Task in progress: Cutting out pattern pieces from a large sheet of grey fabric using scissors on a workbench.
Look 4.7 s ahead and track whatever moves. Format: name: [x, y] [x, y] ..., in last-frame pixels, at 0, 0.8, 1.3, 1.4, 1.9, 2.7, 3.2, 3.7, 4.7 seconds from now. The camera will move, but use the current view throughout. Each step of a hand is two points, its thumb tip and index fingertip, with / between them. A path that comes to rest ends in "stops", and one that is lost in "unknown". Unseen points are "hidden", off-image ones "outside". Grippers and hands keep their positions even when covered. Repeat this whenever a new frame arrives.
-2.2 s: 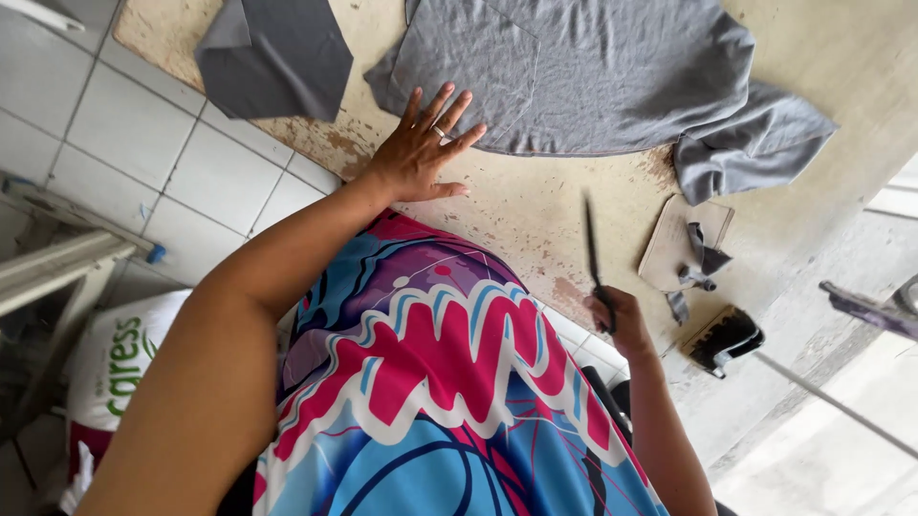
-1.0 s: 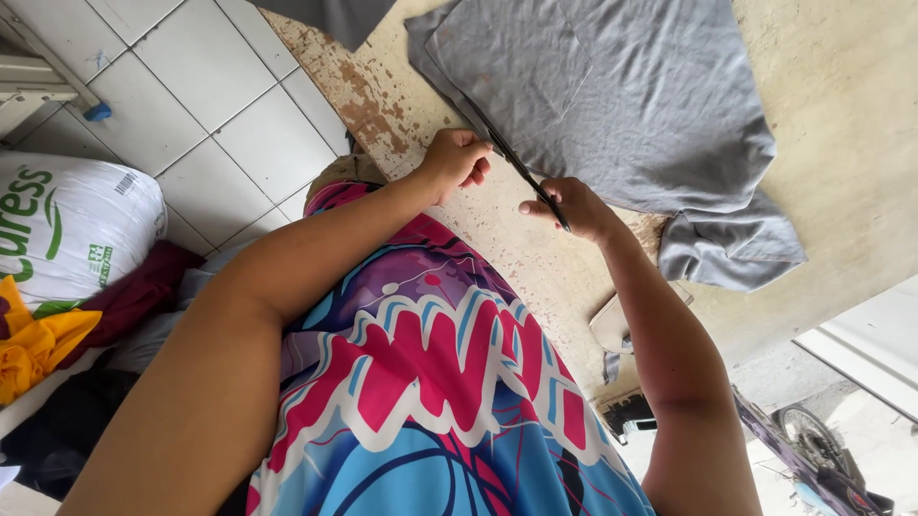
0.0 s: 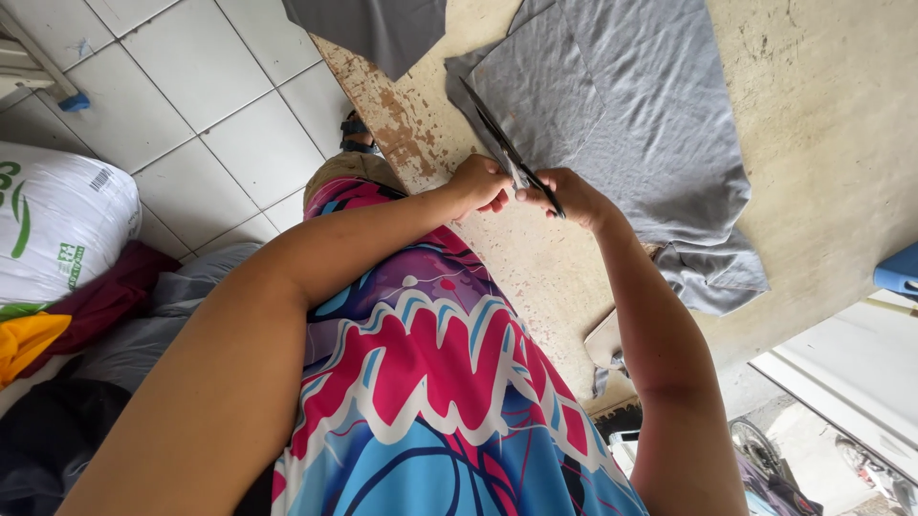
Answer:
black tailor's scissors: [514, 155] [437, 157] [414, 104] [415, 102] [451, 70] [488, 36] [454, 221] [493, 185] [564, 194]
left hand: [512, 182]/[508, 189] [436, 1]/outside [439, 53]/[444, 47] [440, 53]/[444, 48] [442, 48]/[445, 48] [435, 44]/[441, 50] [499, 96]/[519, 81] [532, 137]/[559, 115] [526, 139]/[558, 114]
right hand: [512, 196]/[532, 201] [428, 182]/[405, 202] [372, 109]/[360, 137] [381, 106]/[367, 135] [420, 79]/[395, 107] [458, 32]/[438, 72] [433, 236]/[402, 241] [463, 176]/[439, 208] [534, 217]/[531, 249]

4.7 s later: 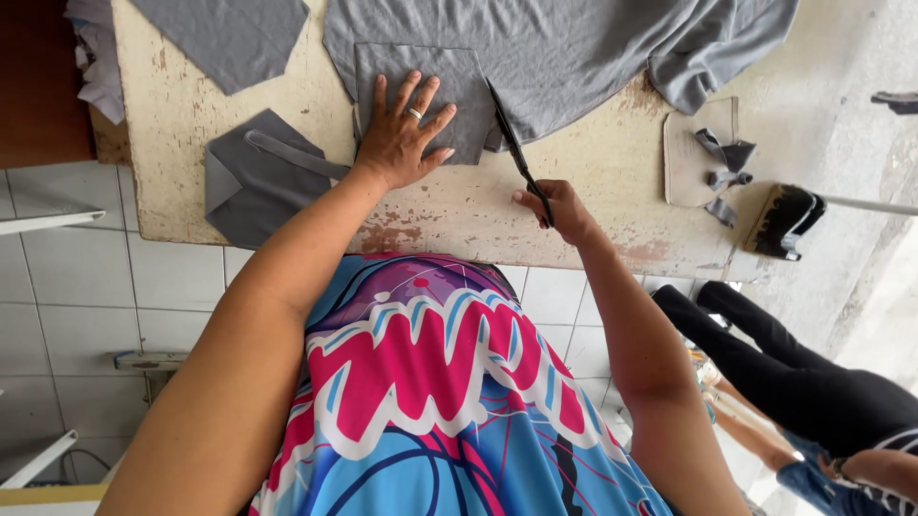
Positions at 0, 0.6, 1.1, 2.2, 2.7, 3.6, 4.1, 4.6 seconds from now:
black tailor's scissors: [518, 155] [514, 132] [546, 54] [461, 46] [444, 36] [628, 184] stops
grey pocket-shaped fabric template: [423, 100] [423, 100] [423, 100] [423, 100] [423, 100] [430, 146] [421, 147] [420, 156]
left hand: [452, 152]/[453, 108] [459, 155]/[462, 114] [485, 137]/[480, 97] [485, 136]/[483, 94] [483, 143]/[481, 100] [376, 153]/[372, 154] [360, 147]/[356, 146] [388, 172]/[381, 176]
right hand: [514, 195]/[537, 215] [515, 171]/[540, 187] [582, 82]/[599, 70] [500, 83]/[523, 56] [481, 87]/[507, 53] [610, 229]/[631, 216] [464, 186]/[478, 186] [464, 169]/[471, 175]

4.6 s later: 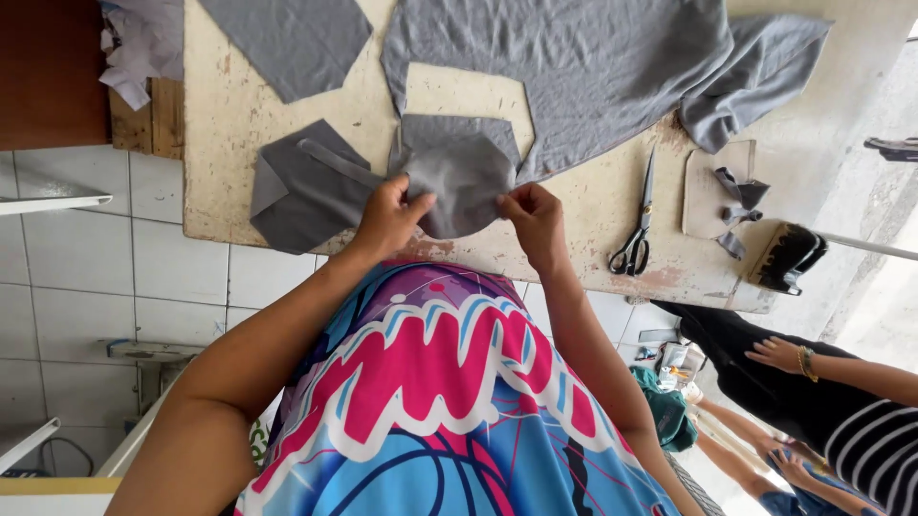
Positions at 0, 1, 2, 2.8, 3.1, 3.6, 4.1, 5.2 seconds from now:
black tailor's scissors: [644, 216] [644, 216] [644, 216] [640, 230] [639, 242] [409, 153] [395, 104] [411, 31]
grey pocket-shaped fabric template: [459, 183] [479, 21] [477, 18] stops
left hand: [431, 198]/[424, 201] [422, 34]/[408, 43] [432, 39]/[413, 35] [531, 133]/[544, 56] [537, 105]/[535, 28] [382, 75]/[366, 16] [379, 71]/[357, 7] [380, 87]/[357, 14]
right hand: [501, 200]/[507, 205] [526, 54]/[544, 35] [531, 62]/[553, 43] [628, 267]/[642, 258] [618, 272]/[624, 279] [404, 184]/[396, 210] [364, 122]/[371, 172] [382, 53]/[397, 106]

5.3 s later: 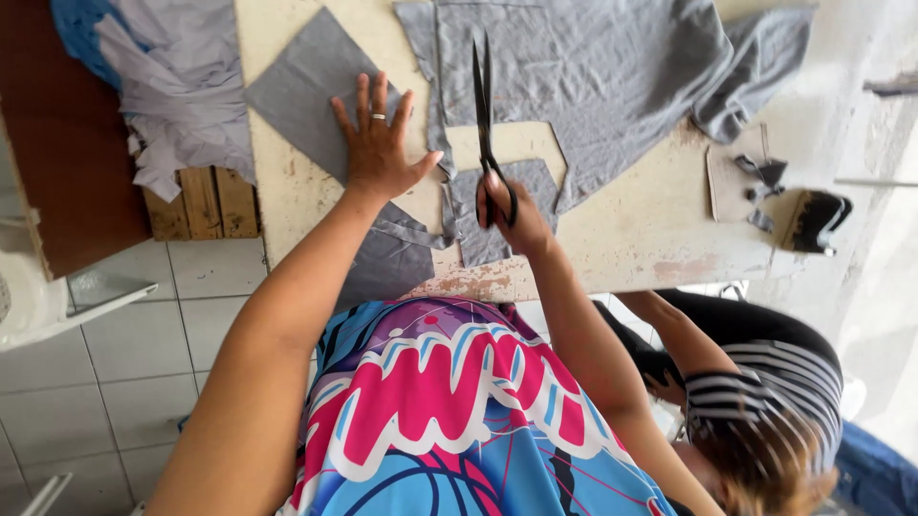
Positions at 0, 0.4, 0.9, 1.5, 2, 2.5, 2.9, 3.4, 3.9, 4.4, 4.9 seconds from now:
black tailor's scissors: [485, 143] [549, 180] [564, 138] [588, 111] [581, 74] [577, 55] [616, 97] [588, 75] [566, 60] [547, 49] [522, 32]
grey pocket-shaped fabric template: [502, 64] [502, 64] [502, 64] [502, 64] [502, 64] [502, 64] [489, 72] [481, 56] stops
left hand: [441, 152]/[415, 93] [492, 168]/[493, 111] [492, 174]/[488, 113] [487, 172]/[488, 115] [487, 174]/[489, 118] [489, 175]/[490, 119] [486, 149]/[468, 114] [519, 138]/[518, 88] [519, 137]/[519, 91] [519, 138]/[522, 93] [520, 114]/[511, 83]
right hand: [487, 180]/[484, 212] [544, 200]/[527, 228] [539, 155]/[540, 193] [579, 132]/[582, 158] [571, 120]/[594, 135] [567, 103]/[590, 121] [618, 126]/[631, 137] [606, 122]/[625, 116] [582, 113]/[606, 101] [554, 97]/[581, 89] [535, 85]/[567, 72]

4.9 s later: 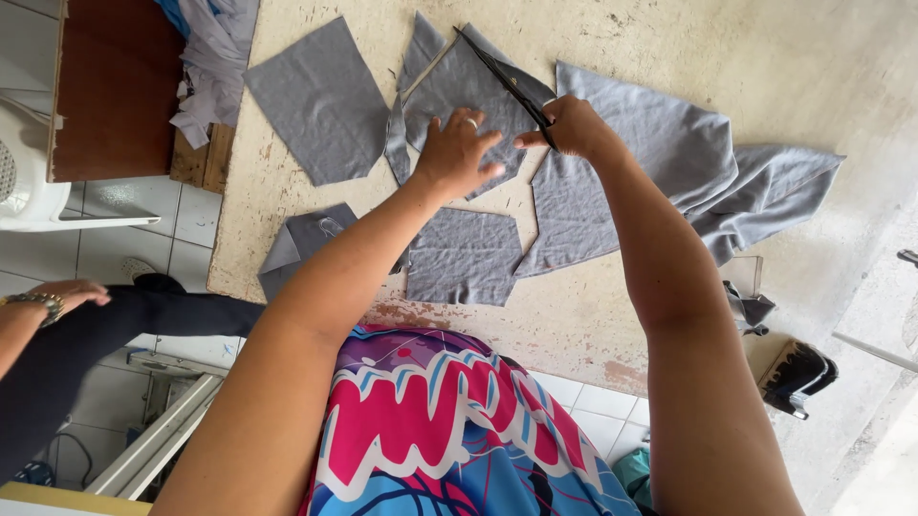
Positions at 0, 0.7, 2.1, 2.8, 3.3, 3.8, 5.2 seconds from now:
black tailor's scissors: [515, 93] [605, 126] [609, 136] [609, 136] [609, 136] [609, 136] [810, 226]
large grey fabric sheet: [667, 158] [667, 158] [667, 158] [667, 158] [667, 158] [667, 158] [571, 167]
grey pocket-shaped fabric template: [463, 109] [504, 134] [158, 186] [331, 269] [333, 268] [351, 221] [343, 208]
wrinkled grey pocket-shaped fabric piece: [462, 257] [462, 257] [339, 288] hidden hidden hidden hidden
long grey pocket-shaped fabric piece: [318, 100] [318, 100] [142, 196] [290, 225] [286, 220] [313, 166] [320, 146]
long grey fabric strip with triangular end: [410, 72] [410, 72] [410, 72] [425, 141] [469, 53] [610, 298] hidden
short grey fabric scrap: [519, 77] [519, 77] [519, 77] [519, 77] [519, 77] [638, 252] hidden
left hand: [491, 167]/[492, 136] [493, 122]/[488, 117] [134, 158]/[136, 147] [303, 273]/[307, 256] [297, 270]/[302, 257] [327, 222]/[319, 210] [485, 282]/[480, 214]
right hand: [514, 145]/[550, 143] [581, 187]/[604, 171] [341, 305]/[353, 300] [475, 155]/[476, 155] [420, 105]/[457, 65] [639, 259]/[642, 250] [787, 224]/[796, 225]

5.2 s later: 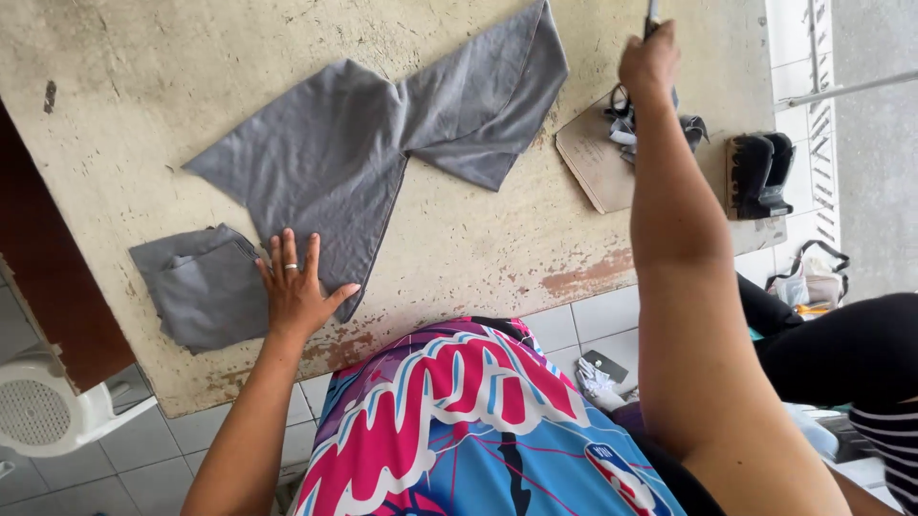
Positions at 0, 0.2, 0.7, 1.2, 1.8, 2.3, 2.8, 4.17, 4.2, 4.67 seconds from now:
black tailor's scissors: [650, 29] [647, 39] [639, 63] stops
large grey fabric sheet: [373, 143] [369, 136] [367, 134] [247, 85] [383, 123] [321, 164] [308, 190] [289, 247] [282, 259] [351, 338]
left hand: [358, 290]/[314, 236] [363, 293]/[334, 256] [341, 276]/[337, 261] [82, 130]/[85, 118] [349, 280]/[321, 250] [359, 280]/[332, 250] [250, 181]/[248, 174] [137, 304]/[145, 284] [118, 324]/[130, 304] [119, 386]/[120, 360]
right hand: [629, 43]/[640, 38] [641, 64]/[654, 53] [506, 0]/[519, 8] outside [598, 111]/[591, 104] [384, 183]/[353, 159] [363, 179]/[345, 160] [470, 219]/[468, 210] [476, 235]/[478, 227] [634, 208]/[632, 194]

